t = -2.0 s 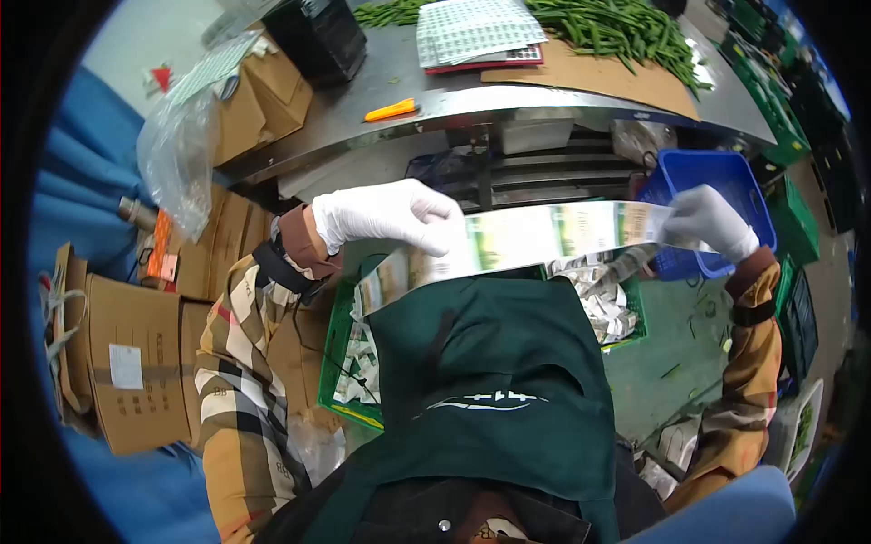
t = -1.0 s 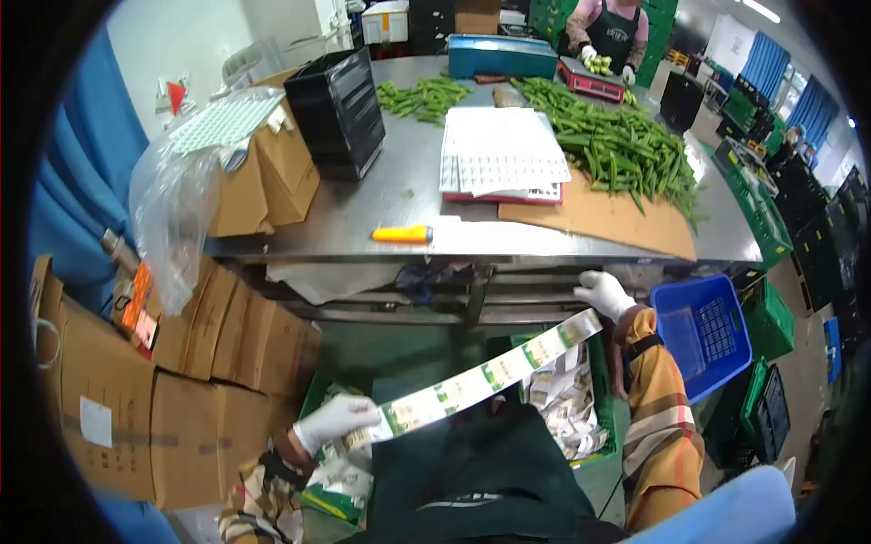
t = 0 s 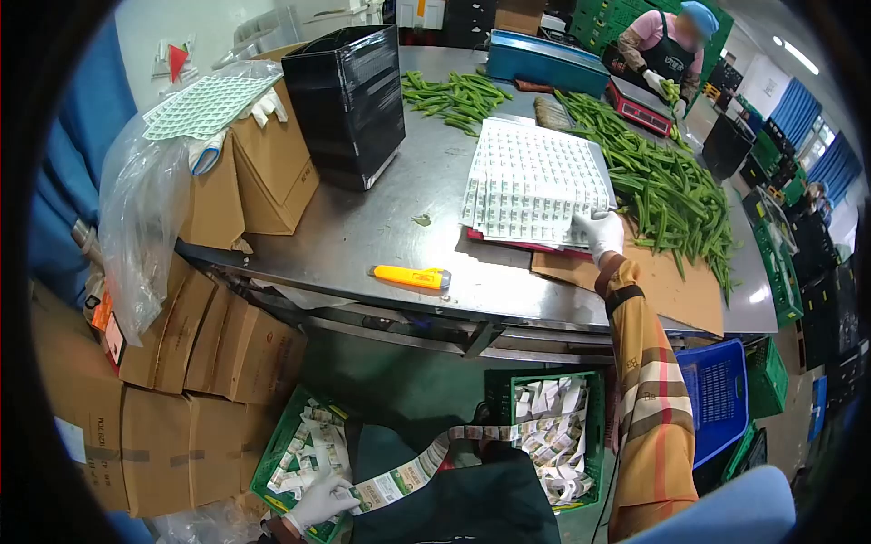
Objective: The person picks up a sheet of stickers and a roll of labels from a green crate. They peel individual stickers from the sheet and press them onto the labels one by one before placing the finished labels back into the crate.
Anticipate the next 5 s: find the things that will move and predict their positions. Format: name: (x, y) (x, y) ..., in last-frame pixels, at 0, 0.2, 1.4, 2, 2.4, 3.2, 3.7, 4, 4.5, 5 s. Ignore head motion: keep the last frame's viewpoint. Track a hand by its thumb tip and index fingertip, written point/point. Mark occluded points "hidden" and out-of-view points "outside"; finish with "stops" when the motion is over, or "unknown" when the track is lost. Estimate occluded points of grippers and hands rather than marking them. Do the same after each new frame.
long strip of printed labels: (415, 473) (409, 473) (372, 489) (355, 518) (386, 500) (353, 506) (346, 511) (345, 497) (363, 532) (352, 532)
sheet of small green stickers: (539, 184) (537, 180) (428, 396) (373, 428) (343, 450) (346, 467) (337, 468) (336, 454) (333, 469) (323, 476)
left hand: (355, 502)/(350, 489) (346, 510)/(339, 500) (343, 503)/(345, 502) (314, 534)/(319, 527) (284, 514)/(318, 516) (320, 516)/(337, 507) (312, 525)/(327, 511) (309, 508)/(330, 492) outside (338, 523)/(337, 510)
right hand: (578, 214)/(594, 221) (591, 201)/(594, 208) (527, 403)/(513, 381) (424, 434)/(416, 428) (391, 463)/(393, 453) (396, 484)/(393, 473) (392, 476)/(383, 467) (392, 472)/(381, 463) (386, 487)/(375, 474) (374, 484)/(363, 468)

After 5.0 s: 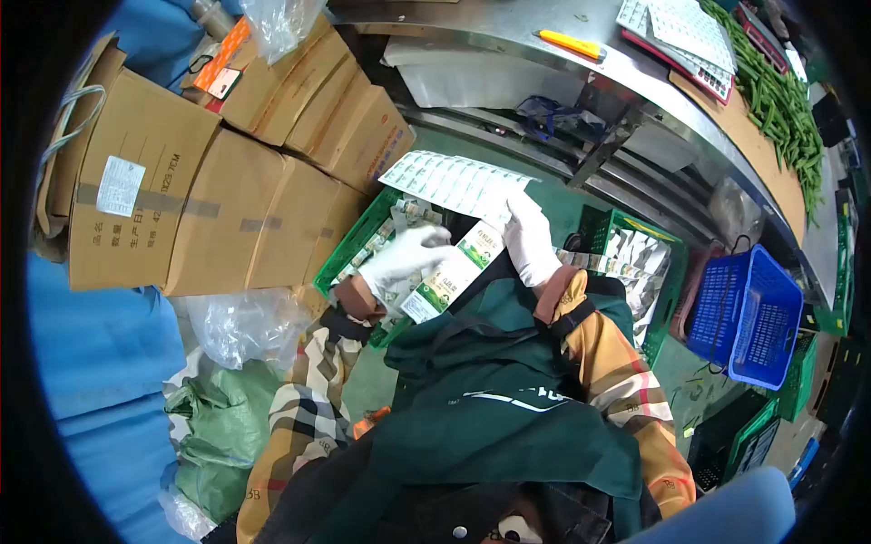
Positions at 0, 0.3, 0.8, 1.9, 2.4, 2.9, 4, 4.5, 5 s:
long strip of printed labels: (460, 267) (463, 206) (476, 243) (437, 223) (629, 259) (571, 237) hidden (582, 246) (603, 250)
sheet of small green stickers: (455, 184) (493, 158) (506, 170) (544, 241) (510, 173) (510, 165) (600, 343) (535, 132) (525, 139)
left hand: (449, 249)/(450, 238) (439, 210)/(444, 210) (464, 213)/(472, 202) (463, 145)/(477, 154) (413, 127)/(430, 123) (440, 137)/(444, 117) (604, 320)/(601, 318) (418, 84)/(444, 88) (422, 108)/(450, 107)
right hand: (514, 195)/(503, 182) (547, 176)/(538, 165) (569, 201)/(557, 199) (634, 197)/(626, 177) (663, 193)/(652, 197) (599, 250)/(610, 201) (606, 211)/(627, 170) (615, 237)/(592, 231) (549, 241)/(530, 234)

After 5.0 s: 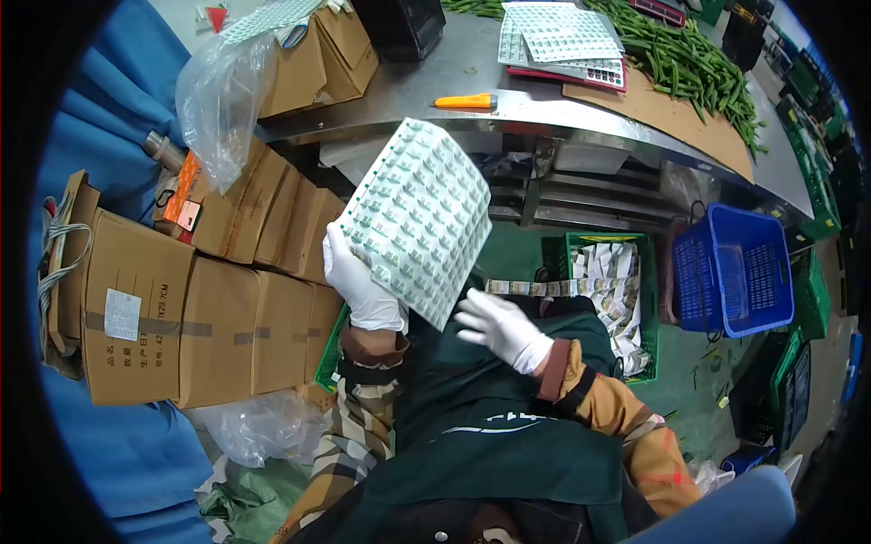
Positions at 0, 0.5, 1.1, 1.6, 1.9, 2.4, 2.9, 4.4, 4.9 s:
long strip of printed labels: (514, 287) (534, 289) (397, 239) (383, 291) (527, 294) (383, 293) (379, 300) (370, 298) (441, 266)
sheet of small green stickers: (418, 220) (440, 204) (498, 276) (486, 256) (489, 249) (487, 268) (474, 271) (470, 298) (494, 230)
left hand: (331, 225)/(352, 216) (347, 234)/(365, 219) (411, 252)/(396, 196) (399, 225)/(411, 214) (405, 238)/(417, 234) (405, 255)/(409, 233) (394, 244)/(396, 248) (396, 258)/(393, 251) (393, 229)/(409, 227)
right hand: (473, 294)/(462, 292) (487, 267)/(466, 259) (521, 267)/(516, 258) (574, 206)/(569, 167) (569, 220)/(556, 188) (560, 247)/(552, 231) (563, 250)/(565, 250) (491, 274)/(492, 250) (543, 212)/(537, 224)

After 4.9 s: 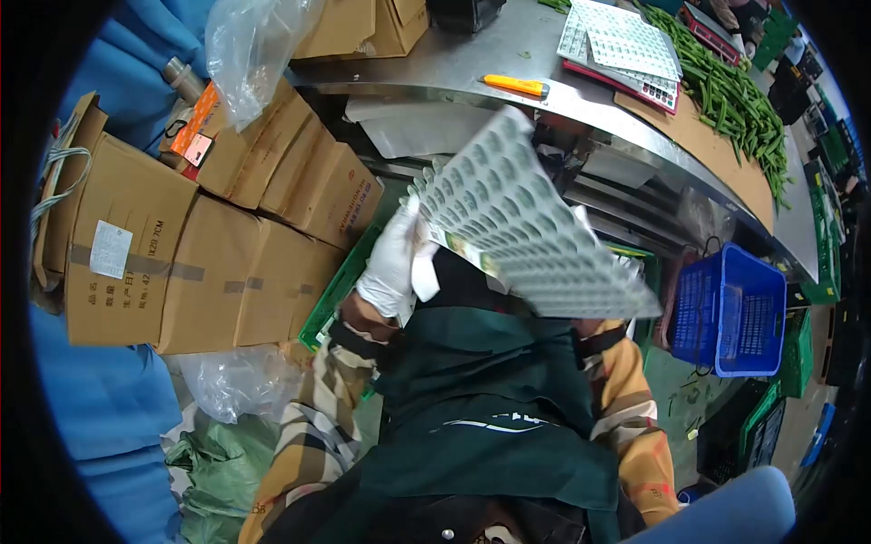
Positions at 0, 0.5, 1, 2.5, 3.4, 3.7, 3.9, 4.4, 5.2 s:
long strip of printed labels: (463, 250) (450, 265) (441, 277) (452, 269) (453, 247) (451, 263) (450, 264) (453, 265) (441, 283)
sheet of small green stickers: (528, 224) (439, 253) (304, 349) (363, 352) (407, 359) (381, 363) (384, 363) (377, 366) (334, 371)
left hand: (420, 202)/(437, 203) (344, 256)/(352, 247) (193, 311)/(203, 316) (428, 281)/(438, 284) (443, 272)/(454, 273) (432, 296)/(438, 298) (430, 298)/(435, 299) (426, 300)/(428, 303) (388, 322)/(386, 326)
right hand: (578, 216)/(570, 227) (486, 239)/(478, 245) (470, 216)/(469, 227) (472, 194)/(468, 202) (472, 278)/(484, 288) (485, 260)/(479, 261) (469, 259)/(466, 262) (482, 248)/(497, 254) (477, 264)/(488, 255)

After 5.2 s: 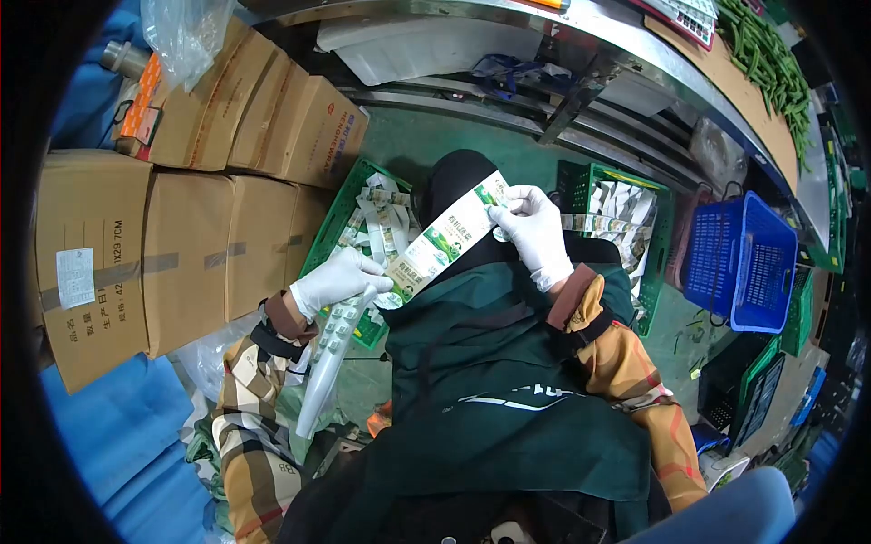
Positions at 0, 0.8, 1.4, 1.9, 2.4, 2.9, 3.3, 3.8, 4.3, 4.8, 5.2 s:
long strip of printed labels: (449, 237) (449, 238) (457, 237) (444, 209) (448, 209) (460, 200) (442, 237) (583, 247) stops
sheet of small green stickers: (331, 356) (326, 355) (337, 356) (372, 289) (408, 297) (402, 293) (395, 273) (418, 226) (432, 223) (443, 235) (359, 249)
row of small round stickers: (501, 234) (494, 261) (522, 270) (480, 218) hidden hidden hidden hidden hidden hidden hidden
left hand: (387, 288)/(385, 292) (346, 298)/(346, 301) (338, 302)/(337, 298) (401, 206)/(403, 180) (426, 208)/(432, 203) (421, 199)/(421, 185) (394, 161)/(393, 159) (390, 110)/(406, 104) (417, 137)/(420, 138) (436, 133)/(439, 132) (307, 147)/(307, 157)
right hand: (491, 209)/(504, 198) (490, 231)/(495, 219) (504, 228)/(521, 238) (472, 194)/(471, 190) (467, 214)/(474, 193) (506, 195)/(517, 189) (465, 255)/(458, 227) (452, 225)/(449, 204) (464, 142)/(475, 110) (451, 133)/(464, 130) (537, 135)/(531, 151)

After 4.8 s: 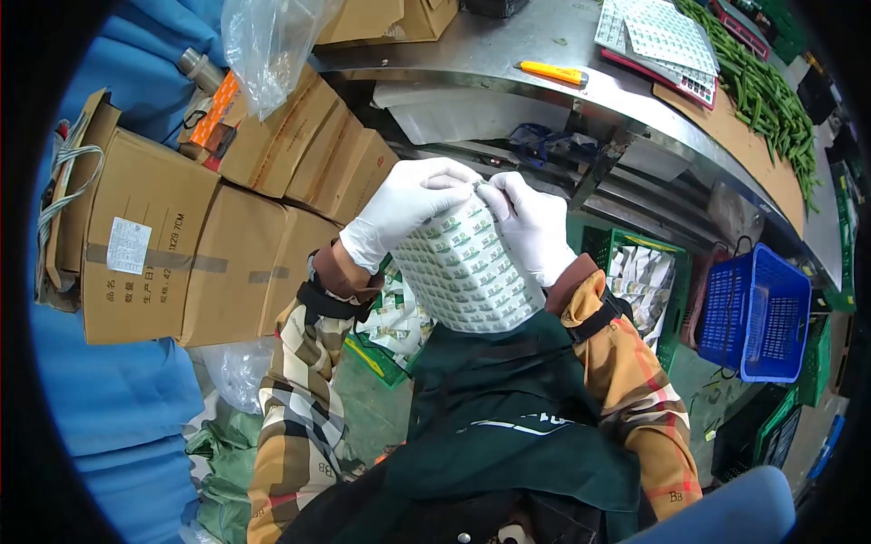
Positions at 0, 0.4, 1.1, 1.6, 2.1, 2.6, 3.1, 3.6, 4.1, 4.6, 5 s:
long strip of printed labels: (582, 287) (582, 287) (508, 272) (501, 272) (483, 272) (487, 270) (472, 271) (471, 270) (469, 270) (472, 274) (490, 274)
sheet of small green stickers: (470, 265) (406, 268) (439, 343) (389, 343) (362, 348) (358, 346) (340, 352) (335, 356) (337, 360) (327, 355) (412, 353)
row of small round stickers: hidden (546, 228) (529, 313) (547, 303) (514, 306) (544, 293) (517, 296) (523, 301) (519, 300) (534, 314) hidden
left hand: (470, 189)/(472, 190) (378, 188)/(376, 196) (489, 269)/(475, 259) (449, 282)/(434, 277) (420, 291)/(405, 286) (402, 289)/(388, 284) (382, 294)/(370, 291) (364, 302)/(354, 299) (363, 306)/(354, 303) (349, 293)/(345, 288) (467, 288)/(459, 283)
right hand: (481, 191)/(490, 190) (546, 195)/(542, 208) (520, 282)/(520, 296) (539, 271)/(541, 282) (509, 278)/(506, 282) (541, 256)/(544, 258) (505, 272)/(519, 256) (515, 271)/(519, 258) (514, 271)/(520, 257) (512, 278)/(519, 284) (521, 275)/(519, 268)

